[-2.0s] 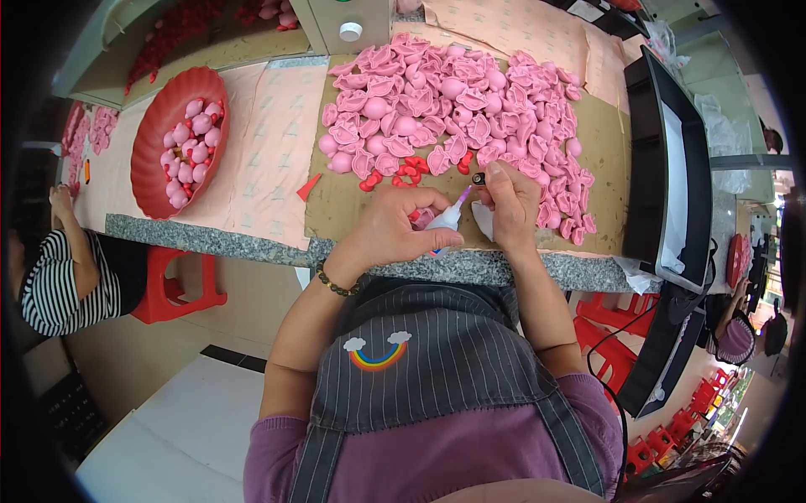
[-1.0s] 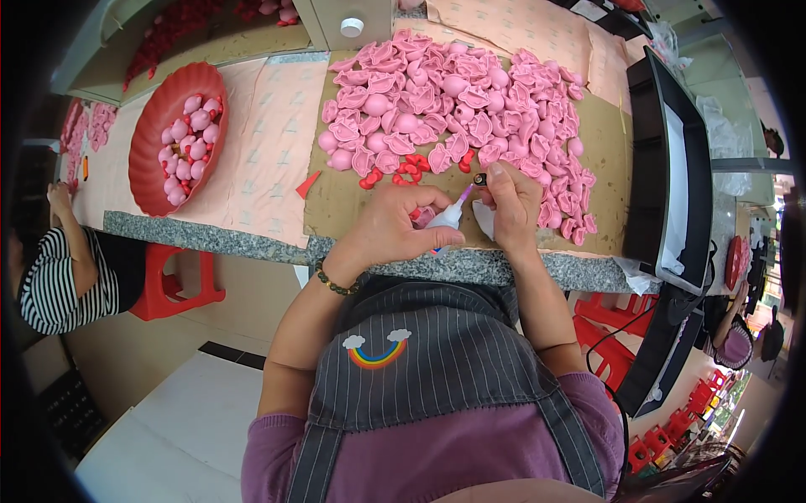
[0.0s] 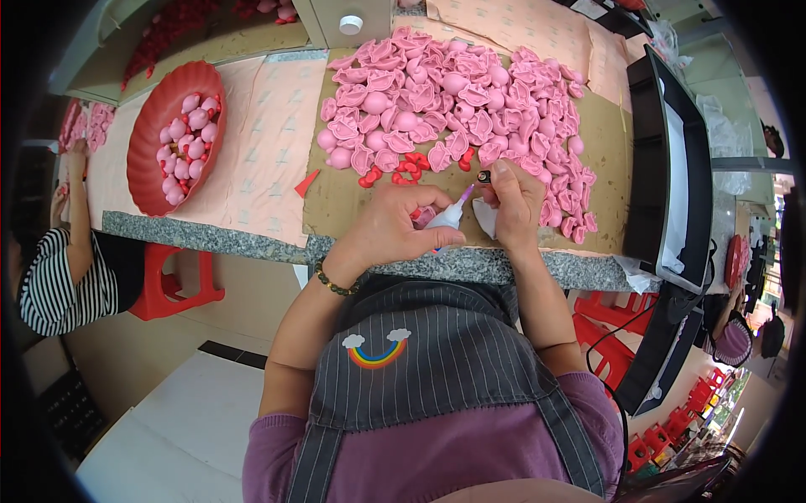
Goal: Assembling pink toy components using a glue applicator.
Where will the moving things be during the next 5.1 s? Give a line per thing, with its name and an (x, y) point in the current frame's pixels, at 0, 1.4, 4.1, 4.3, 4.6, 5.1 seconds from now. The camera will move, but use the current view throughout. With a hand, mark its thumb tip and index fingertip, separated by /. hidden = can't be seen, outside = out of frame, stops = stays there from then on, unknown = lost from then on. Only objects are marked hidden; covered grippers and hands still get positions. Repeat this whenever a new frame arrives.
orange lighter: (485, 179) (483, 180) (484, 180) (484, 180) (485, 179) (609, 154)
left hand: (455, 239)/(449, 215) (454, 238)/(447, 214) (453, 241)/(445, 218) (452, 240)/(444, 217) (455, 237)/(447, 213) (449, 224)/(444, 208)

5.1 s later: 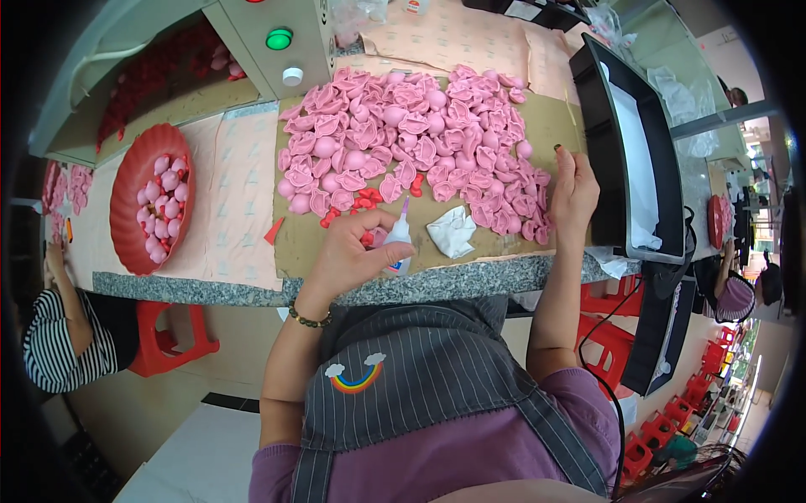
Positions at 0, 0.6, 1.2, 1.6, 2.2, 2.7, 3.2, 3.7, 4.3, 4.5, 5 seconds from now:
white glue bottle with purple nozzle: (398, 239) (392, 235) (423, 182) (430, 194) (430, 217) (429, 219) (426, 220) (428, 220) (431, 214) stops
orange lighter: (558, 150) (555, 176) stops
pink toy half with red feet: (373, 236) (360, 235) (353, 225) (362, 219) stops
left hand: (409, 249)/(403, 235) (370, 232)/(373, 207) (350, 230)/(355, 197) (359, 233)/(360, 194) (350, 228)/(359, 199) (351, 231)/(364, 204) stops
right hand: (565, 151)/(558, 161) (384, 245)/(377, 218) (423, 195)/(420, 173) (421, 206)/(424, 182) (413, 225)/(422, 205) (411, 224)/(419, 207) (410, 226)/(420, 213) (409, 226)/(418, 210) (413, 222)/(423, 205) stops

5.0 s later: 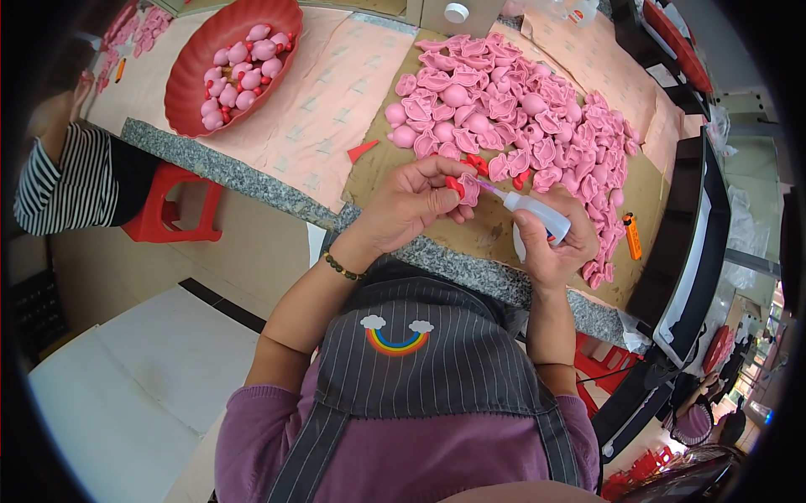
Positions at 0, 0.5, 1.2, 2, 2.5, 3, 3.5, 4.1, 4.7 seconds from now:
pink toy half with red feet: (463, 189) (462, 187) (458, 181) stops
left hand: (452, 193)/(471, 171) (451, 193)/(468, 167) (449, 191)/(461, 161) (442, 184)/(459, 152) stops

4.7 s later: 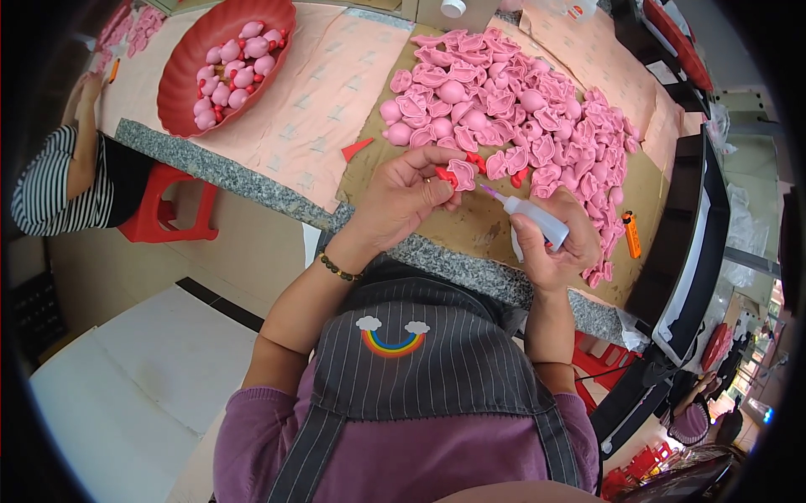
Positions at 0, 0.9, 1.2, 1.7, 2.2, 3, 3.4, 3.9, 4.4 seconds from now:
white glue bottle with purple nozzle: (536, 219) (531, 224) (539, 222) (534, 221) (536, 225) (531, 224) (558, 215) (611, 222) (636, 188)
left hand: (446, 183)/(459, 153) (449, 189)/(460, 154) (448, 189)/(461, 156) (457, 198)/(469, 167) (458, 201)/(468, 163) (457, 203)/(467, 165) (452, 200)/(463, 161) (453, 197)/(463, 158) (441, 190)/(453, 156)
right hand: (518, 216)/(535, 203) (514, 220)/(529, 207) (517, 220)/(532, 207) (517, 217)/(531, 206) (519, 223)/(534, 209) (512, 222)/(528, 207) (553, 225)/(555, 203) (585, 203)/(601, 200) (625, 170)/(624, 162)

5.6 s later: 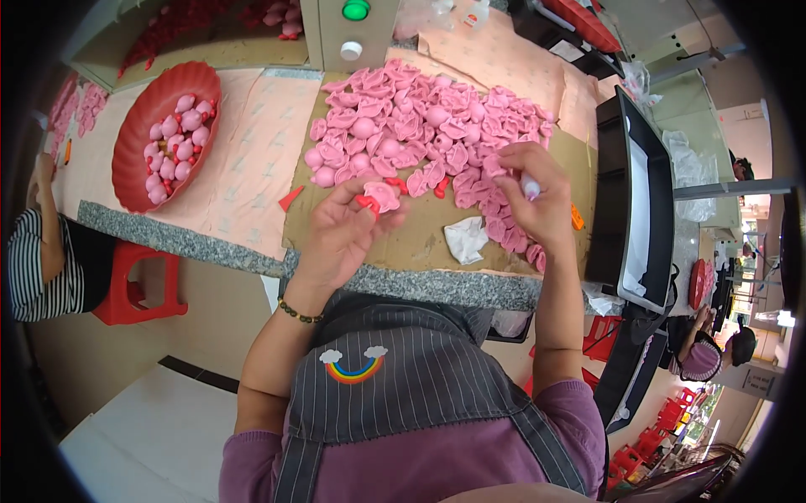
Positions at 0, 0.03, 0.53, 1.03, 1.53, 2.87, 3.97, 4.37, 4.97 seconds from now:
white glue bottle with purple nozzle: (530, 187) (519, 202) (474, 231) (477, 245) (469, 254) hidden (463, 247) (456, 253) (460, 253)
pink toy half with red feet: (379, 197) (381, 198) (404, 200) (411, 214) (421, 228) (425, 230) (425, 232) (421, 238) (427, 242)
pink toy half shell: (494, 167) (482, 178) (439, 218) (439, 225) (433, 229) (435, 226) (429, 224) (423, 230) (428, 233)
left hand: (374, 211)/(379, 178) (375, 210)/(381, 176) (392, 210)/(404, 180) (402, 223)/(412, 194) (418, 241)/(420, 209) (418, 238)/(424, 211) (422, 244)/(421, 217) (415, 247)/(415, 224) (418, 243)/(416, 229)
right hand: (506, 166)/(507, 155) (497, 180)/(496, 168) (436, 232)/(441, 206) (439, 238)/(442, 212) (439, 241)/(437, 220) unknown

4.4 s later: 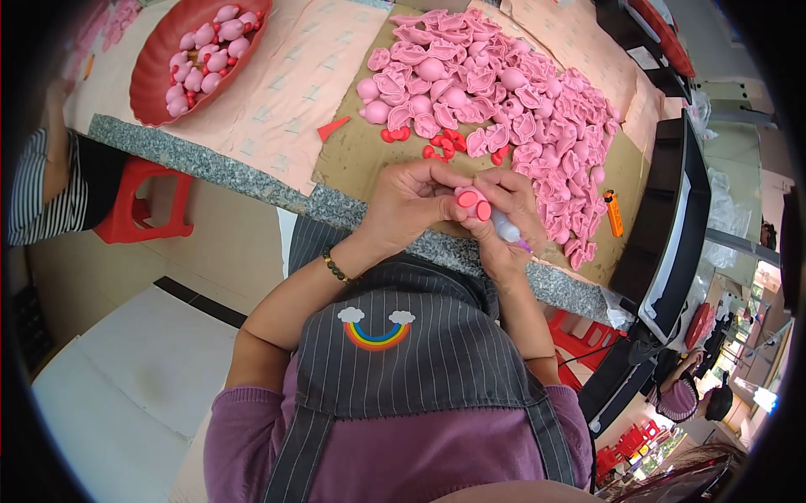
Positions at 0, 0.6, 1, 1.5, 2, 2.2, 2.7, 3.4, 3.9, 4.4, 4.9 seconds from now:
white glue bottle with purple nozzle: (506, 228) (510, 229) (510, 230) (500, 221) (490, 239) (489, 239) (489, 241) (532, 213) stops
left hand: (464, 210)/(467, 185) (467, 206)/(467, 190) (466, 206)/(467, 191) (456, 200)/(464, 174) (452, 205)/(462, 188) (451, 206)/(461, 190) (453, 206)/(463, 191) (468, 200)/(481, 177) (464, 211)/(480, 184) stops
right hand: (458, 220)/(476, 185) (467, 225)/(482, 189) (468, 224)/(482, 189) (458, 209)/(486, 199) (447, 220)/(479, 218) (447, 220)/(477, 219) (448, 222)/(477, 219) (493, 200)/(493, 187) (489, 206)/(487, 198) stops

